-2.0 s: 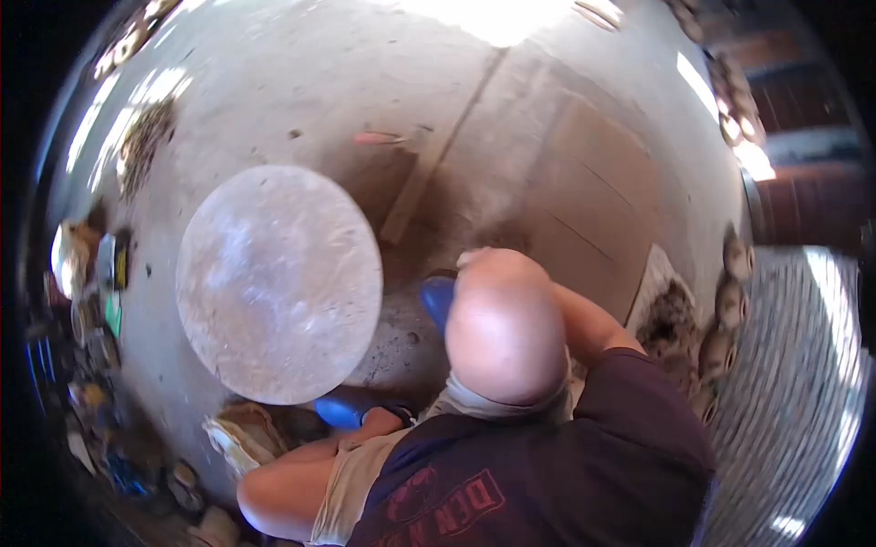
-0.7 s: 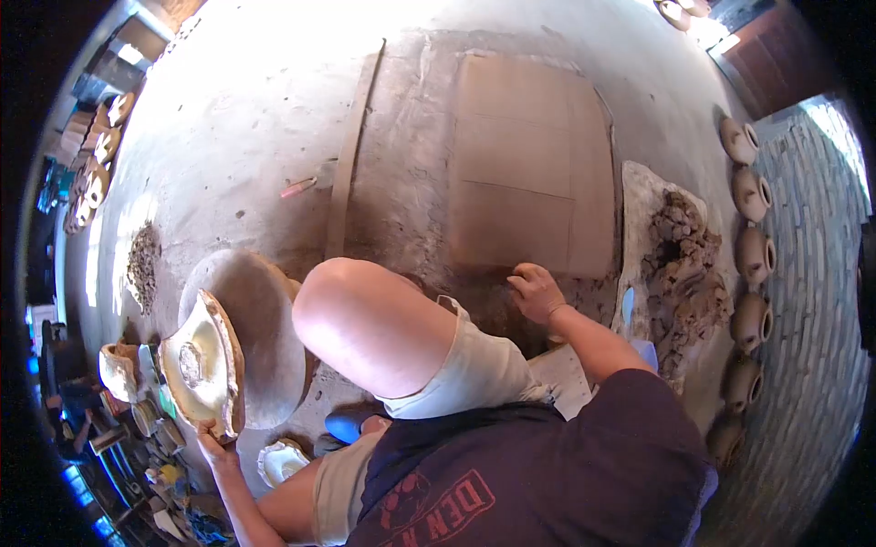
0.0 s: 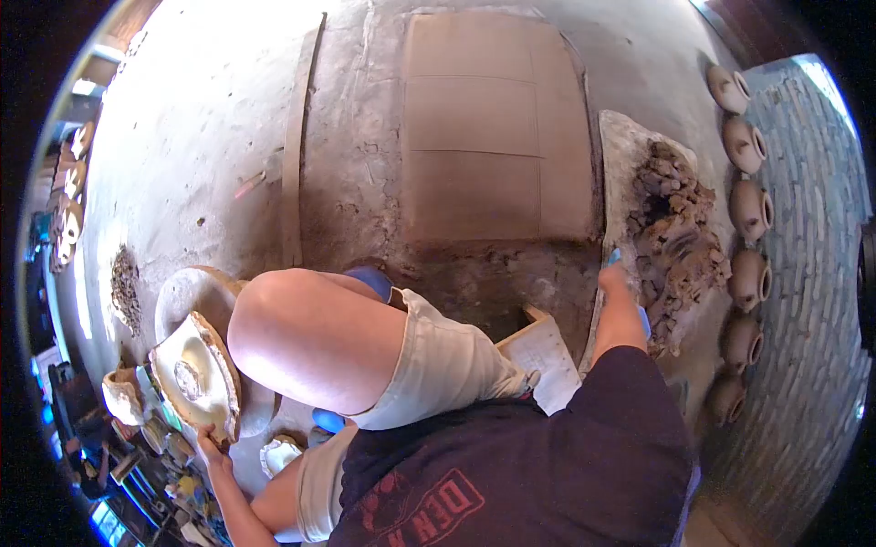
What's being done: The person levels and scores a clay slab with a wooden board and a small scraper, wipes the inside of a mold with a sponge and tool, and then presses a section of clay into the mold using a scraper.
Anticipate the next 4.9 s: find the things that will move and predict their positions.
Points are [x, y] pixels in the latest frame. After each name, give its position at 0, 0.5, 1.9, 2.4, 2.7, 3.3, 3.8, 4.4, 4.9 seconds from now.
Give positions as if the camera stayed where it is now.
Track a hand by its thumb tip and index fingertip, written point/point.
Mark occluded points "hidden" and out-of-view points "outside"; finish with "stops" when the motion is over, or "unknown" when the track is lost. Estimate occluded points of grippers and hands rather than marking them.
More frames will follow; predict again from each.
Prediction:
large cream plaster mold: [194, 379] [199, 381] [193, 367] [192, 372] [186, 363] [187, 367] [185, 364] [186, 367] hidden
small light-blue scraper: [613, 257] [608, 263] [574, 153] [393, 100] [428, 157] [419, 196] [416, 201] [438, 133] [421, 35]
left hand: [207, 423]/[210, 421] [194, 412]/[174, 406] [195, 399]/[180, 381] [188, 391]/[174, 379] [181, 387]/[171, 371] stops
right hand: [602, 273]/[613, 264] [606, 269]/[612, 265] [573, 161]/[576, 163] [416, 103]/[418, 100] [437, 158]/[441, 157] [430, 199]/[431, 195] [429, 207]/[424, 200] [447, 135]/[450, 133] [439, 39]/[439, 39]

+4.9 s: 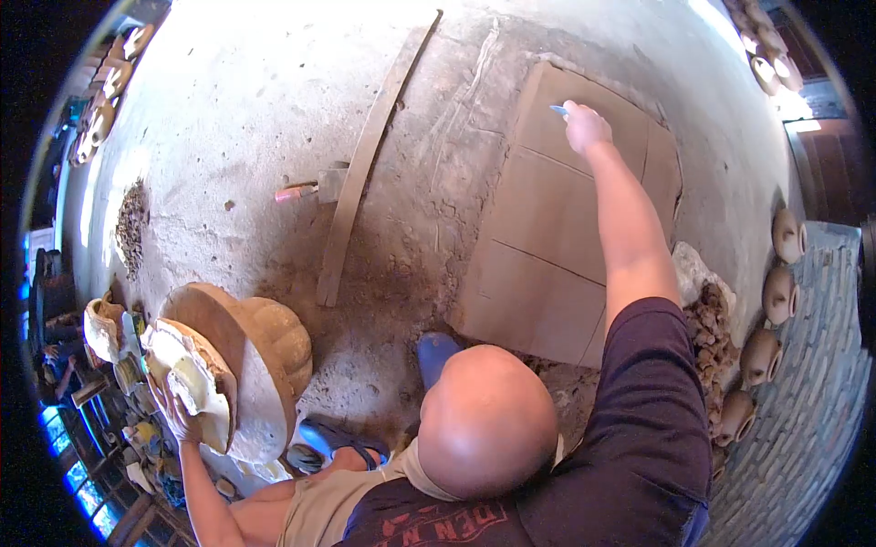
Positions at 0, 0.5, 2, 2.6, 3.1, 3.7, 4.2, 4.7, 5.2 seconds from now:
large cream plaster mold: hidden hidden hidden [190, 381] [197, 388] [197, 397] [199, 398] [197, 390] [195, 381]
small light-blue scraper: [558, 111] [536, 98] hidden hidden [493, 133] [503, 338] stops
cut sheet of brown clay: [602, 89] [602, 89] [602, 89] [602, 89] [602, 89] [588, 88] [593, 89] [615, 87] [669, 100]
right hand: [570, 117]/[569, 116] [551, 102]/[546, 102] [550, 193]/[548, 179] [483, 229]/[487, 228] [501, 138]/[509, 130] [531, 78]/[568, 79] [543, 81]/[564, 83] [585, 75]/[590, 79] [705, 89]/[707, 99]

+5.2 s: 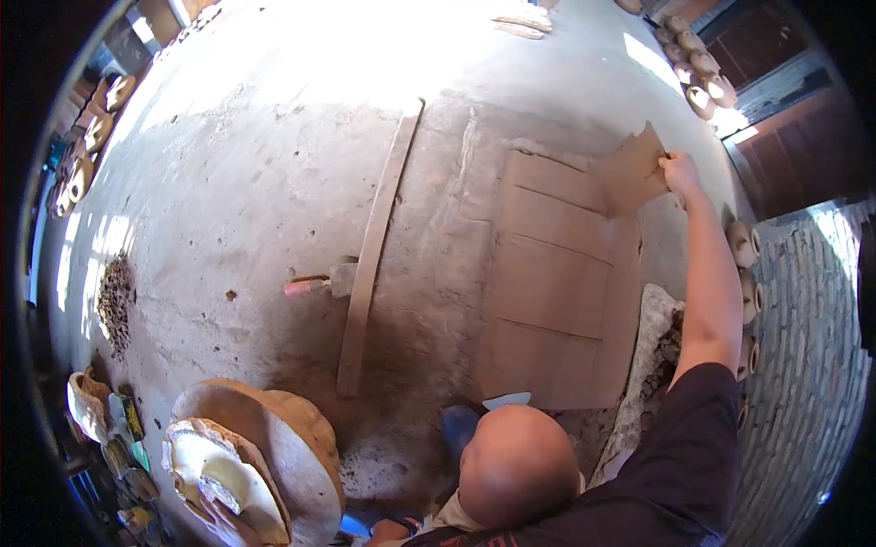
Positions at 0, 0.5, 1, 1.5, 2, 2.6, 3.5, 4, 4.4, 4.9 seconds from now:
large cream plaster mold: [217, 471] [214, 459] [213, 450] [217, 443] [234, 450] [234, 420] [245, 389] [242, 521] stops
cut sheet of brown clay: [630, 172] [659, 222] [600, 364] [568, 354] [457, 431] hidden hidden hidden hidden hidden
right hand: [661, 161]/[662, 168] [693, 185]/[690, 185] [632, 314]/[624, 307] [616, 331]/[615, 328] [462, 308]/[469, 289] [226, 402]/[221, 378] [247, 417]/[239, 397] outside outside outside

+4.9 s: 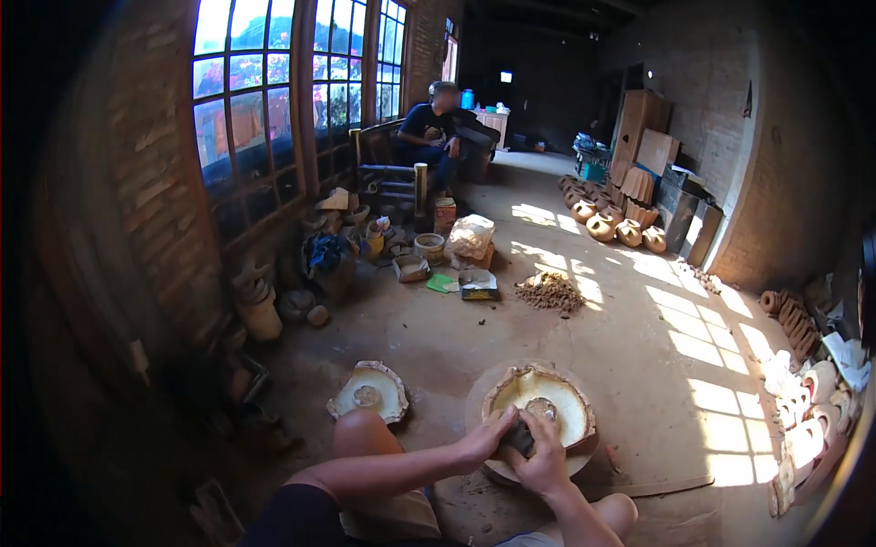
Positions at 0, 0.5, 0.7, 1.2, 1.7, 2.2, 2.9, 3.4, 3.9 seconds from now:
dark gray cloth dusting pouch: [517, 438] [627, 428] [622, 425] [605, 406] [625, 419] [521, 415] [539, 365] [565, 367] [573, 411]
left hand: [515, 412]/[525, 416] [330, 441]/[326, 446] [335, 464]/[330, 470] [340, 456]/[332, 462] [347, 413]/[343, 418] [512, 378]/[533, 383] [497, 397]/[495, 387] stops
right hand: [505, 446]/[526, 413] [643, 420]/[638, 418] [639, 415]/[632, 413] [618, 396]/[604, 397] [633, 413]/[637, 407] [522, 416]/[527, 402] [539, 371]/[542, 353] [564, 373]/[569, 356] [576, 415]/[581, 402]

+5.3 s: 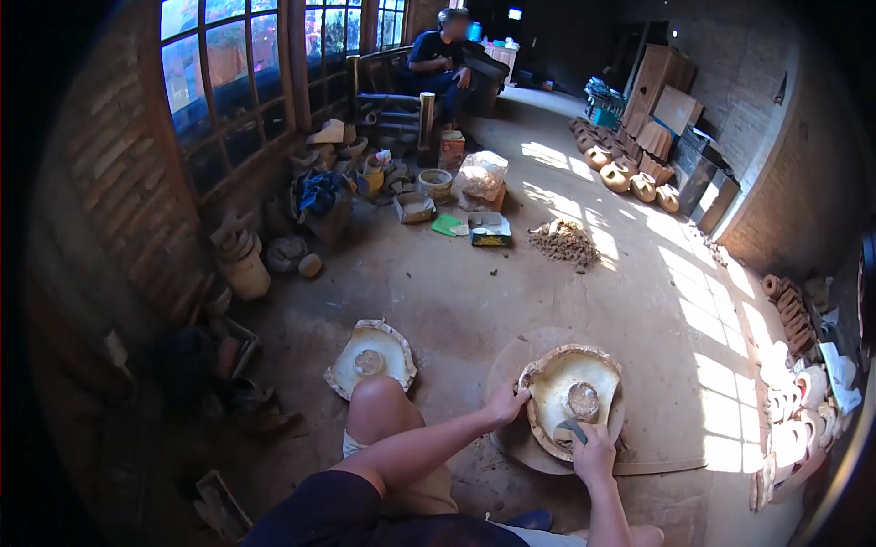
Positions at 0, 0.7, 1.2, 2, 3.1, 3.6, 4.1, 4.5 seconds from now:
dark gray cloth dusting pouch: [569, 432] [575, 432] [596, 413] [597, 391] [571, 374] [617, 354] [601, 415] [589, 432]
left hand: [527, 391]/[523, 383] [529, 397]/[518, 391] [521, 380]/[504, 377] [539, 410]/[533, 415] [535, 393]/[531, 398] [535, 405]/[520, 389] [532, 394]/[526, 381] [528, 385]/[520, 371]
right hand: [573, 436]/[580, 427] [577, 435]/[584, 426] [607, 423]/[608, 417] [592, 406]/[596, 398] [575, 387]/[571, 378] [628, 350]/[630, 352] [601, 422]/[609, 420] [589, 434]/[598, 428]

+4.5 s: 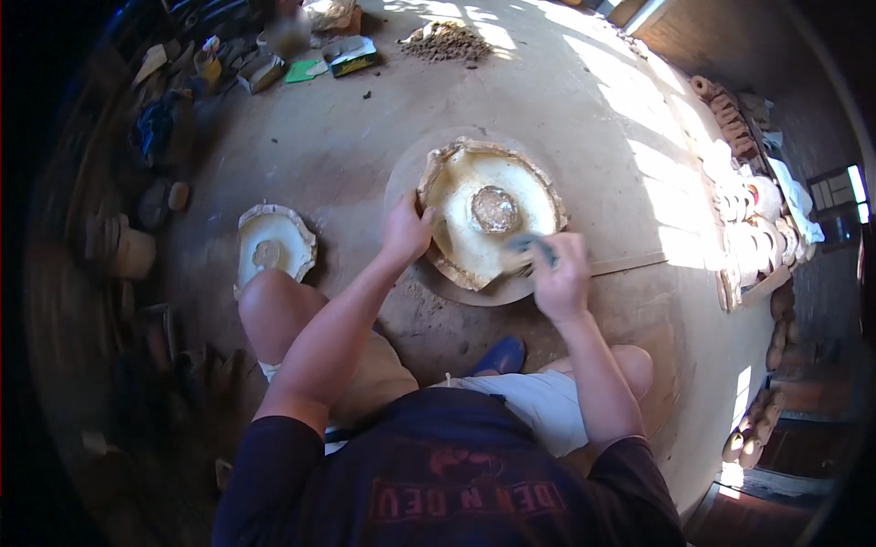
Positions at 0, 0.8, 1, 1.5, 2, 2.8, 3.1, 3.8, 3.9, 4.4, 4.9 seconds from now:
small light-blue scraper: hidden hidden hidden hidden hidden hidden hidden hidden hidden [585, 407] [630, 384]
dark gray cloth dusting pouch: [528, 250] [541, 161] [529, 175] [510, 126] [526, 167] [529, 195] [480, 190] [400, 194] [357, 192] hidden hidden
left hand: [433, 207]/[418, 194] [426, 209]/[412, 192] [428, 199]/[411, 181] [421, 199]/[408, 171] [421, 192]/[414, 168] [421, 203]/[419, 201] [424, 217]/[423, 215] [373, 165]/[414, 169] [334, 152]/[360, 156] [222, 276]/[228, 287] [333, 172]/[324, 194]
right hand: [529, 253]/[539, 244] [538, 187]/[544, 170] [537, 190]/[538, 174] [512, 149]/[516, 136] [535, 185]/[535, 170] [514, 223]/[532, 213] [486, 200]/[496, 195] [398, 247]/[404, 211] [416, 265]/[418, 218] [631, 390]/[634, 388] [561, 399]/[563, 386]

